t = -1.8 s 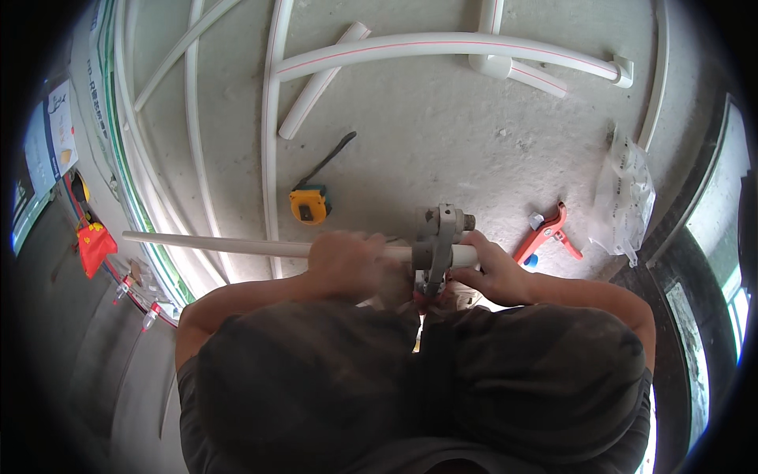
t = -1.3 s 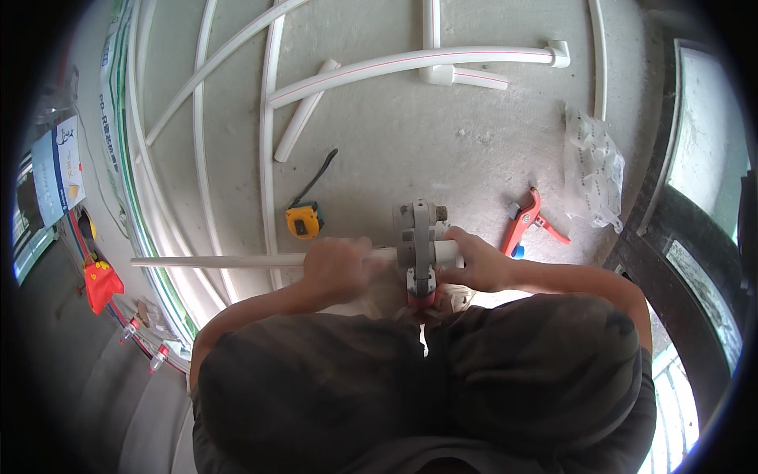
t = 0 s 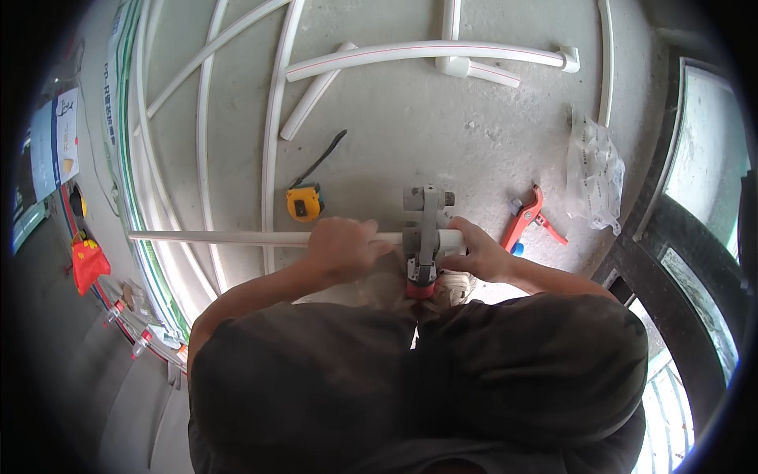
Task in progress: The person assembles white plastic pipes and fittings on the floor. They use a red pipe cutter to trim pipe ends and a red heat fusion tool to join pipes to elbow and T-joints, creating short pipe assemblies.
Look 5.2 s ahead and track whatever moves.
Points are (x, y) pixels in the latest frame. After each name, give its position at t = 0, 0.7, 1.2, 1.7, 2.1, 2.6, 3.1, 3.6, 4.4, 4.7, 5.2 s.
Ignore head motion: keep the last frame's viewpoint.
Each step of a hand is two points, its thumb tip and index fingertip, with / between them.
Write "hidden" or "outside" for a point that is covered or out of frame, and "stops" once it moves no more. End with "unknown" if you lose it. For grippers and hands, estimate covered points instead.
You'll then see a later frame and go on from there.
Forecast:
white elbow fitting: (451, 242) (447, 245) (453, 244) (454, 243) (454, 244) (456, 240) (458, 237) (457, 238) (462, 241) (509, 227) (474, 236)
left hand: (387, 246)/(362, 244) (386, 248)/(361, 247) (388, 250)/(364, 247) (388, 249)/(363, 247) (390, 249)/(365, 246) (392, 247)/(367, 243) (391, 246)/(367, 241) (387, 250)/(360, 244) (365, 258)/(333, 252) (387, 261)/(353, 253) (408, 251)/(370, 242)
right hand: (441, 262)/(441, 236) (440, 264)/(439, 235) (441, 264)/(446, 241) (442, 264)/(446, 240) (443, 263)/(446, 241) (445, 259)/(445, 239) (456, 249)/(448, 236) (452, 248)/(444, 237) (461, 236)/(452, 244) (510, 229)/(495, 216) (481, 225)/(456, 215)

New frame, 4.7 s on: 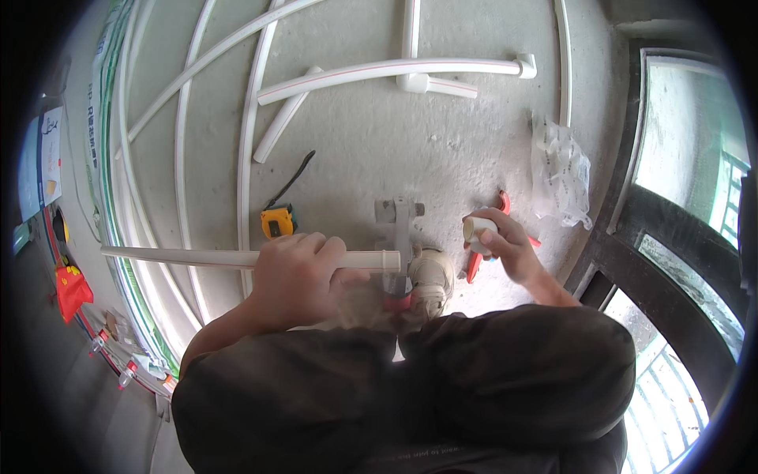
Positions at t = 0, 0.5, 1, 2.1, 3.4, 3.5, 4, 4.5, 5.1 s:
long white pipe with red stripe: (246, 260) (246, 255) (246, 258) (246, 256) hidden hidden (107, 430) (106, 435) (122, 444)
white elbow fitting: (478, 232) (442, 240) (437, 241) (446, 250) (457, 244) (438, 269) (470, 302) (439, 303) (423, 307)
left hand: (360, 272)/(326, 266) (378, 260)/(340, 253) (379, 260)/(341, 255) (398, 267)/(364, 259) unknown
right hand: (480, 234)/(465, 223) (446, 228)/(423, 223) (443, 232)/(418, 225) (447, 244)/(430, 232) (508, 227)/(407, 193) (497, 260)/(408, 210) (444, 349)/(436, 258) (382, 369)/(409, 269) (371, 361)/(391, 281)

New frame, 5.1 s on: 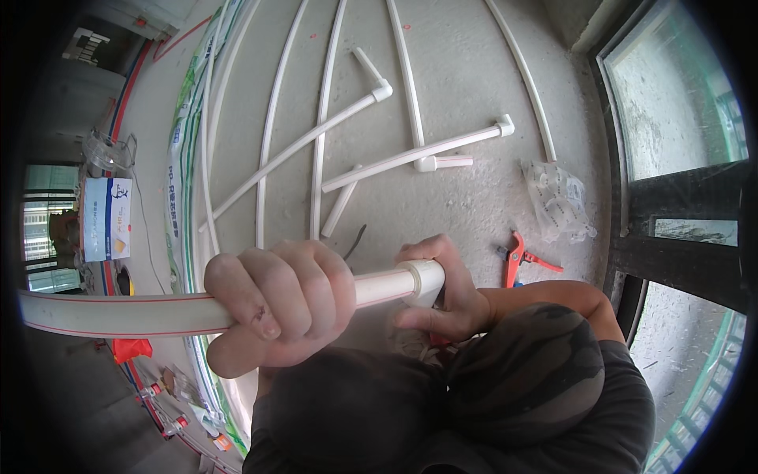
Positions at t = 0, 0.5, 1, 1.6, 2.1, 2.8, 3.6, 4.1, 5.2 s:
long white pipe with red stripe: (219, 313) (246, 159) (255, 196) (240, 234) (240, 230) (293, 150) (326, 151) (297, 200) (243, 284)
white elbow fitting: (426, 281) (403, 270) (429, 298) (431, 310) (427, 289) (412, 264) (419, 277) (431, 293) (411, 311)
left hand: (282, 327)/(258, 322) (251, 143)/(270, 178) (244, 210)/(281, 230) (274, 279)/(271, 270) (265, 236)/(275, 250) (331, 139)/(325, 157) (362, 153)/(351, 169) (353, 219)/(328, 223) (261, 310)/(244, 293)
right hand: (398, 327)/(403, 263) (415, 282)/(386, 243) (433, 318)/(401, 270) (431, 334)/(404, 284) (418, 304)/(396, 254) (410, 282)/(388, 252) (418, 282)/(391, 266) (403, 317)/(398, 293) (384, 318)/(386, 276)

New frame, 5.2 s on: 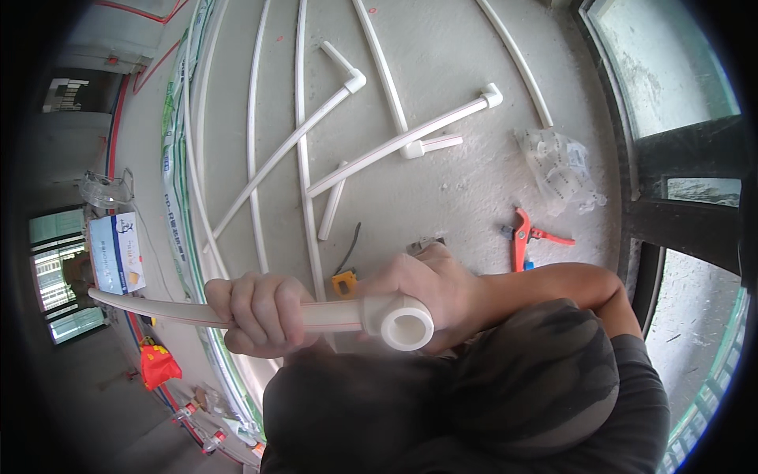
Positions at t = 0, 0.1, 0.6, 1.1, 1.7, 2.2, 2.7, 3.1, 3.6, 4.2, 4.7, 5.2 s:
long white pipe with red stripe: (225, 316) (222, 315) (218, 321) (213, 335) (202, 284) (185, 252) (206, 277) (213, 276) (213, 281) (211, 287) (266, 263) (294, 262)
white elbow fitting: (400, 321) (390, 319) (401, 359) (410, 369) (439, 243) (408, 261) (405, 262) (407, 263) (388, 245) (379, 243) (405, 185) (405, 185)
left hand: (247, 339)/(232, 321) (232, 335)/(226, 320) (223, 357)/(225, 337) (230, 376)/(229, 354) (292, 278)/(287, 270) (317, 252)/(314, 262) (305, 253)/(306, 265) (306, 252)/(310, 265) (282, 242)/(290, 253) (252, 272)/(281, 261) (319, 220)/(341, 211) (335, 216)/(348, 215)
right hand: (374, 330)/(367, 289) (372, 326)/(362, 286) (380, 353)/(371, 324) (384, 358)/(368, 332) (398, 279)/(401, 243) (398, 253)/(389, 252) (394, 273)/(385, 259) (396, 277)/(383, 255) (438, 211)/(441, 215) (450, 209)/(455, 213) (467, 187)/(463, 210) (465, 202)/(461, 186)

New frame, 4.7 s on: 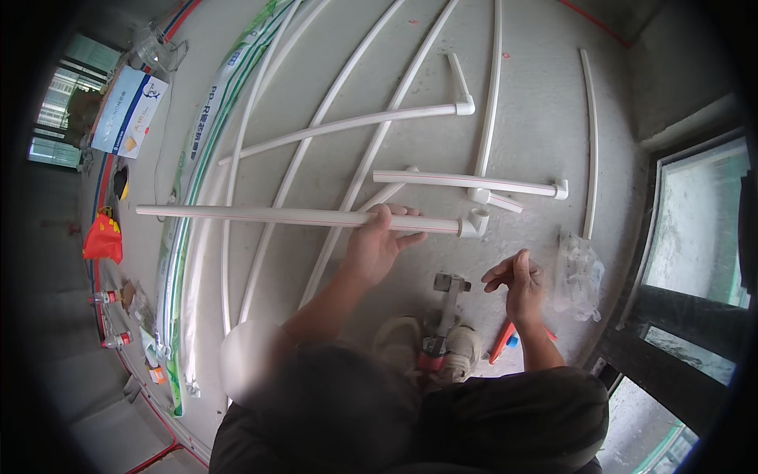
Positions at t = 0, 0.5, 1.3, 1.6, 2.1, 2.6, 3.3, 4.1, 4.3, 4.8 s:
long white pipe with red stripe: (302, 217) (317, 228) (309, 239) (321, 300) (317, 298) (290, 235) (276, 180) (303, 163) (308, 153) (365, 123)
white elbow fitting: (474, 224) (458, 220) (508, 276) (507, 276) (505, 276) (465, 225) (410, 249) (404, 269) (411, 265) (446, 281)
shorter white pipe with elbow end: (471, 181) (471, 181) (471, 181) (471, 181) (471, 181) (471, 181) (470, 182) (533, 147) (532, 149) (524, 160)
left hand: (382, 208)/(403, 212) (381, 210)/(392, 216) (426, 273)/(429, 253) (443, 313)/(438, 281) (444, 318)/(441, 283) (395, 229)/(397, 221) (361, 217)/(356, 212) (352, 216)/(344, 210) (355, 209)/(349, 201) (402, 208)/(402, 186)
right hand: (514, 253)/(498, 269) (497, 262)/(498, 246) (483, 289)/(502, 242) (486, 287)/(502, 250) (487, 287)/(499, 253) (503, 258)/(507, 242) (522, 207)/(521, 183) (537, 206)/(548, 191) (541, 211)/(552, 196) (525, 223)/(534, 204)

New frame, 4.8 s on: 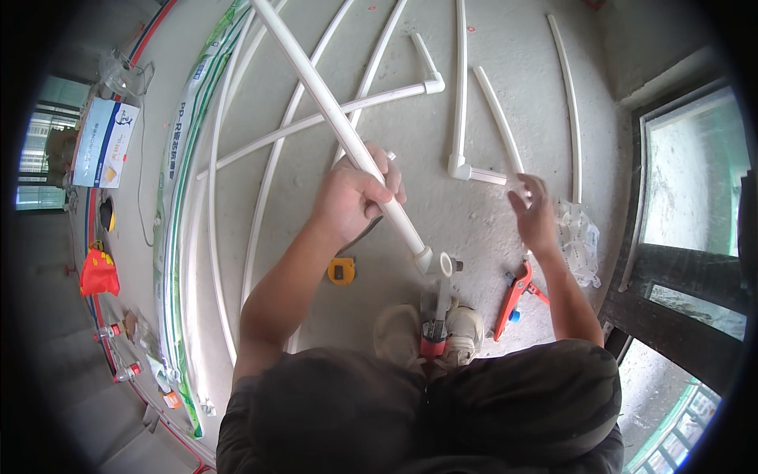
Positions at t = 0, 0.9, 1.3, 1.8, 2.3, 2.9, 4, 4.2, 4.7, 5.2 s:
long white pipe with red stripe: (332, 113) (515, 108) (530, 119) (518, 124) (520, 128) (524, 131) (484, 106) (451, 108) (377, 143) (421, 104)
white elbow fitting: (436, 263) (493, 267) (499, 264) (495, 265) (497, 266) (509, 267) (426, 294) (417, 287) (382, 273) (405, 246)
shorter white pipe with elbow end: (503, 130) (513, 155) stops
left hand: (381, 194)/(377, 172) (426, 226)/(427, 223) (407, 223)/(406, 227) (392, 230)/(393, 236) (392, 229)/(394, 234) (397, 235)/(397, 239) (434, 280)/(442, 235) (430, 264)/(427, 231) (384, 250)/(380, 235) (409, 223)/(410, 206)
right hand: (512, 194)/(520, 174) (481, 248)/(484, 249) (494, 244)/(493, 249) (488, 247)/(489, 246) (493, 246)/(494, 245) (518, 242)/(501, 233) (438, 284)/(421, 239) (437, 284)/(422, 245) (508, 221)/(508, 209) (487, 190)/(486, 174)

